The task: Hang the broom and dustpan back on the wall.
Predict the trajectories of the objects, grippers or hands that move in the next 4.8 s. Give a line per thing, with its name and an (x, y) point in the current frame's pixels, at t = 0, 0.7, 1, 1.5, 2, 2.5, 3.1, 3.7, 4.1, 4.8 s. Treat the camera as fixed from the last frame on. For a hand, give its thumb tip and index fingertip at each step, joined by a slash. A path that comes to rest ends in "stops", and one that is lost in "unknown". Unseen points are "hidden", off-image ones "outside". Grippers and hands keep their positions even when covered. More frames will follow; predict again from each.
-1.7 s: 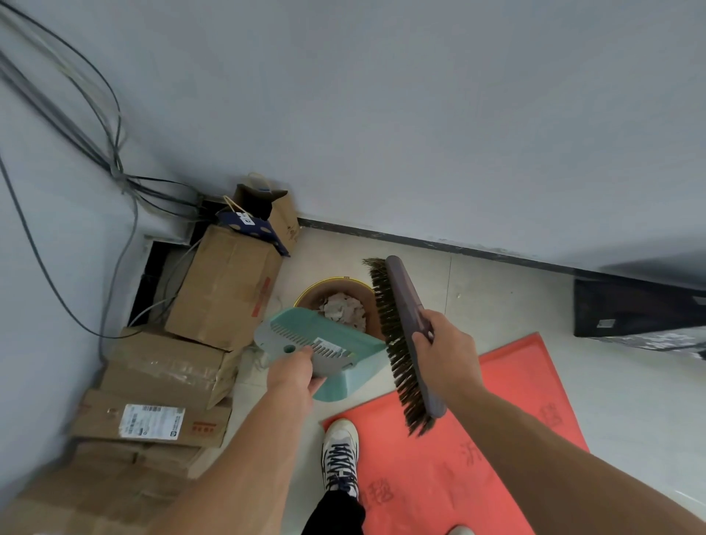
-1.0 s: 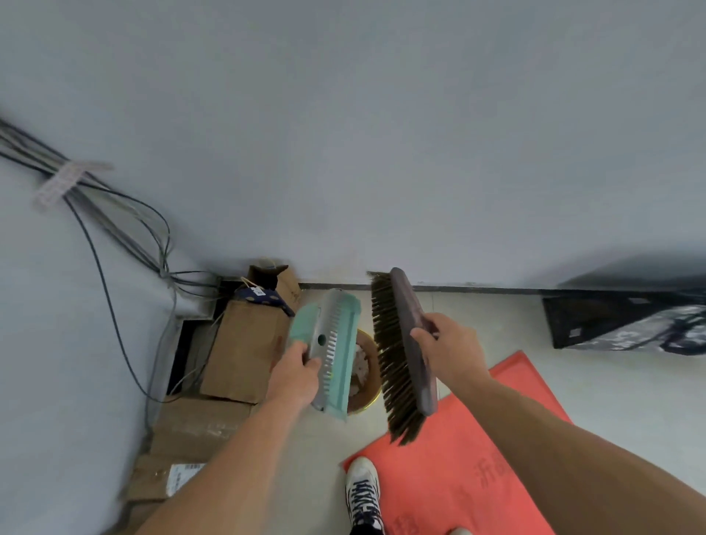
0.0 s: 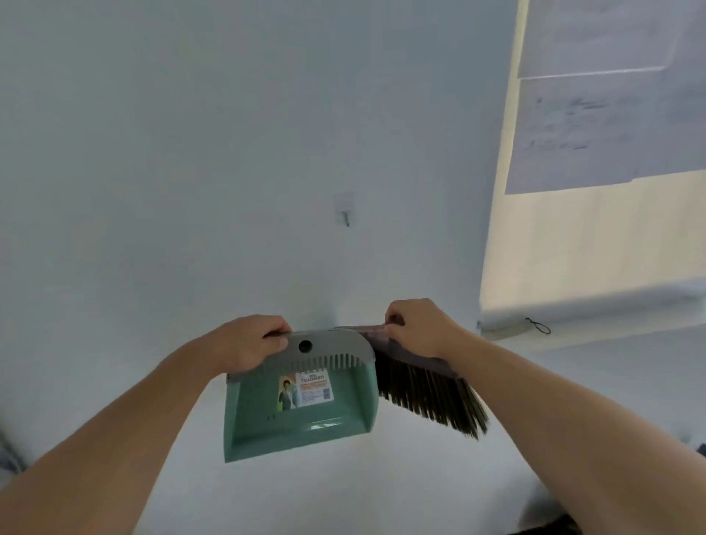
green dustpan: (302, 395) (368, 297) (361, 305) (364, 309) (361, 308) (356, 302) (362, 301) (373, 300) (369, 306) (368, 307)
purple broom head with dark bristles: (419, 375) (492, 288) (484, 268) (474, 166) (442, 140) (441, 144) (441, 151) (429, 155) (426, 155) (393, 149)
left hand: (289, 339)/(294, 346) (333, 206)/(334, 211) (338, 213)/(339, 216) (333, 215)/(335, 220) (323, 215)/(325, 223) (339, 205)/(322, 229) (329, 229)/(320, 232) (319, 218)/(323, 223) (320, 224)/(322, 231) (267, 155)/(274, 164)
right hand: (388, 325)/(388, 326) (466, 231)/(463, 230) (454, 212)/(452, 209) (453, 95)/(452, 91) (439, 56)/(436, 53) (441, 62)/(440, 65) (451, 69)/(447, 73) (439, 74)/(436, 80) (437, 74)/(433, 80) (413, 70)/(406, 73)

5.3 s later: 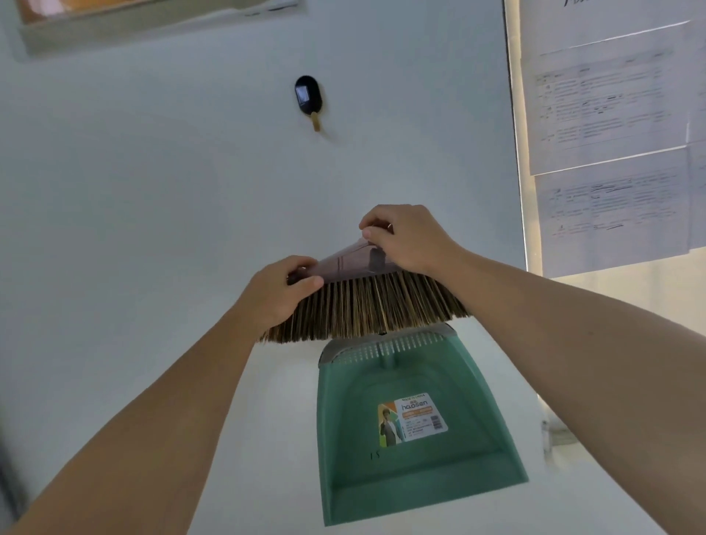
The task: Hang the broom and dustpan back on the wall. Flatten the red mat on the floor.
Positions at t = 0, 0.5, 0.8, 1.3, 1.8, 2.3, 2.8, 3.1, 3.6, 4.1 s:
purple broom head with dark bristles: (362, 289) (369, 287) (377, 277) (380, 294) (376, 295) (360, 301) (369, 321) (369, 321) hidden hidden
left hand: (318, 276)/(316, 258) (323, 278)/(316, 268) (331, 270)/(324, 260) (332, 294)/(320, 274) (328, 289)/(311, 268) (312, 309)/(294, 273) outside/(268, 489) outside unknown
right hand: (366, 227)/(360, 226) (416, 259)/(410, 243) (429, 251)/(421, 240) (432, 275)/(420, 255) (416, 272)/(417, 256) (397, 296)/(400, 264) (425, 526)/(436, 462) outside unknown

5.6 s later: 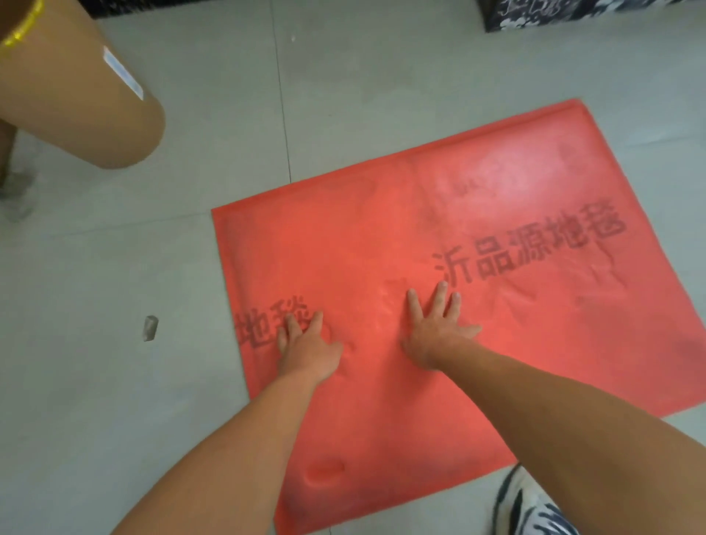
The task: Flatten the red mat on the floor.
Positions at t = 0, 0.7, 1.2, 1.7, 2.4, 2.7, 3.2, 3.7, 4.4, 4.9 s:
red floor mat: (450, 303) (513, 355) (522, 361) (520, 352) (528, 347) (532, 343) (541, 339) (539, 339) (540, 345) (523, 319)
left hand: (337, 338)/(314, 307) (382, 362)/(372, 319) (410, 371)/(388, 336) (364, 362)/(340, 323) (379, 363)/(353, 324) (388, 364)/(366, 325) (394, 366)/(374, 323) (394, 365)/(373, 322) (381, 367)/(371, 324) (380, 366)/(374, 326)
right hand: (407, 330)/(413, 289) (457, 365)/(473, 342) (433, 343)/(453, 304) (450, 345)/(487, 304) (446, 342)/(487, 297) (453, 336)/(492, 295) (466, 329)/(504, 293) (466, 328)/(501, 292) (433, 334)/(456, 287) (359, 263)/(369, 203)

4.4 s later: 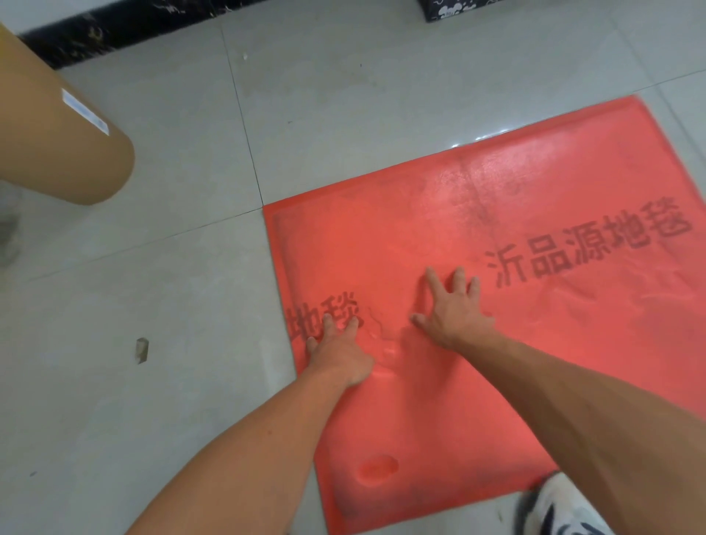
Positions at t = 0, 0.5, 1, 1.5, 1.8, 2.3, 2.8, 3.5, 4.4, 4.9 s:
red floor mat: (505, 306) (497, 293) (491, 282) (492, 278) (488, 274) (499, 274) (512, 275) (505, 282) (503, 290) (506, 291)
left hand: (366, 355)/(353, 315) (363, 353)/(356, 317) (318, 238)/(284, 207) (325, 244)/(283, 198) (324, 244)/(282, 198) (325, 246)/(283, 198) (323, 247)/(284, 198) (323, 247)/(284, 197) (363, 226)/(341, 177) (362, 227)/(341, 178)
right hand: (412, 315)/(429, 267) (332, 257)/(334, 199) (336, 259)/(337, 201) (337, 260)/(338, 199) (336, 255)/(340, 197) (320, 250)/(310, 192) (342, 206)/(340, 182) (378, 206)/(378, 169) (406, 193)/(401, 158) (470, 164)/(479, 134)

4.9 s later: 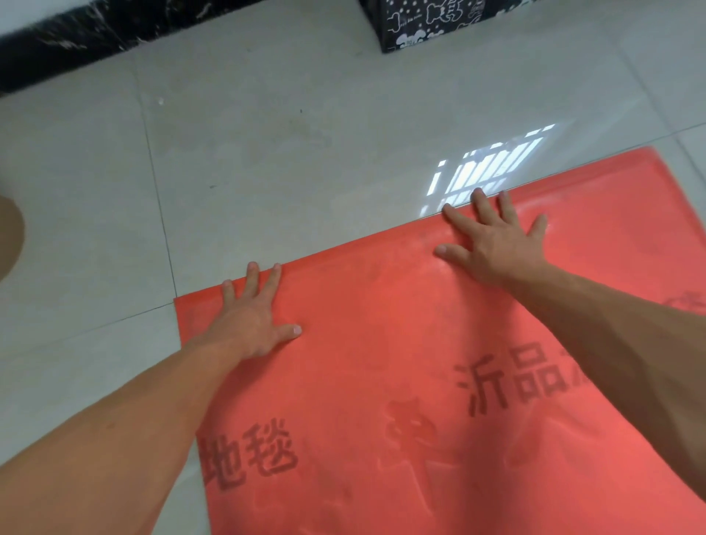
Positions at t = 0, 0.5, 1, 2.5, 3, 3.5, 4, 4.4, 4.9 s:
red floor mat: (480, 432) (480, 429) (480, 425) (485, 418) (485, 424) (482, 426) (489, 424) (471, 424) (477, 438)
left hand: (300, 327)/(275, 262) (333, 322)/(308, 254) (341, 319)/(331, 246) (412, 303)/(379, 229) (413, 303)/(380, 227) (409, 303)/(376, 227) (332, 368)/(300, 293) (317, 406)/(275, 341) (266, 419)/(222, 350)
right hand: (435, 246)/(447, 203) (437, 239)/(444, 201) (435, 239)/(442, 200) (574, 175)/(641, 142) (576, 174)/(612, 154) (478, 302)/(501, 260) (422, 354)/(460, 292) (403, 367)/(427, 304) (339, 431)/(354, 349)

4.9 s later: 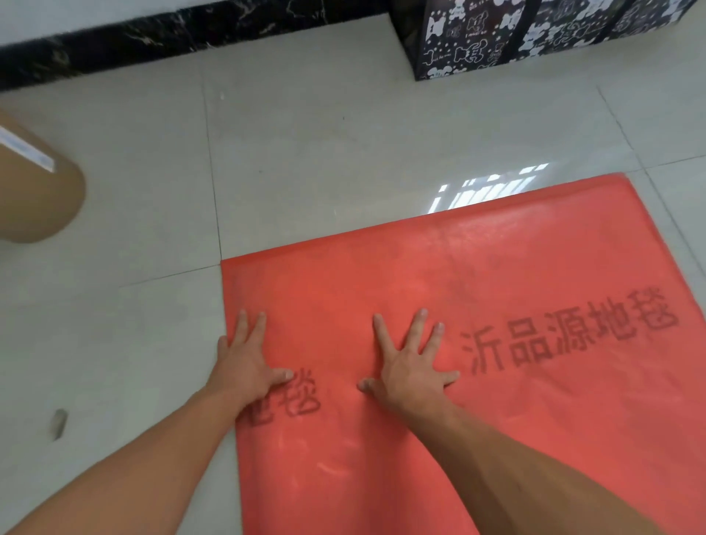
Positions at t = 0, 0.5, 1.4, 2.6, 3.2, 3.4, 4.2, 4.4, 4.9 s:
red floor mat: (478, 392) (479, 391) (481, 394) (483, 403) (485, 407) (481, 409) (484, 399) stops
left hand: (294, 370)/(259, 308) (294, 367)/(260, 306) (329, 483)/(287, 398) outside/(282, 501) outside (272, 468)/(244, 435) (299, 471)/(250, 442) (312, 534)/(255, 498) outside
right hand: (358, 383)/(378, 314) (358, 382)/(378, 313) (351, 409)/(364, 338) (344, 527)/(342, 441) outside/(351, 480) stops

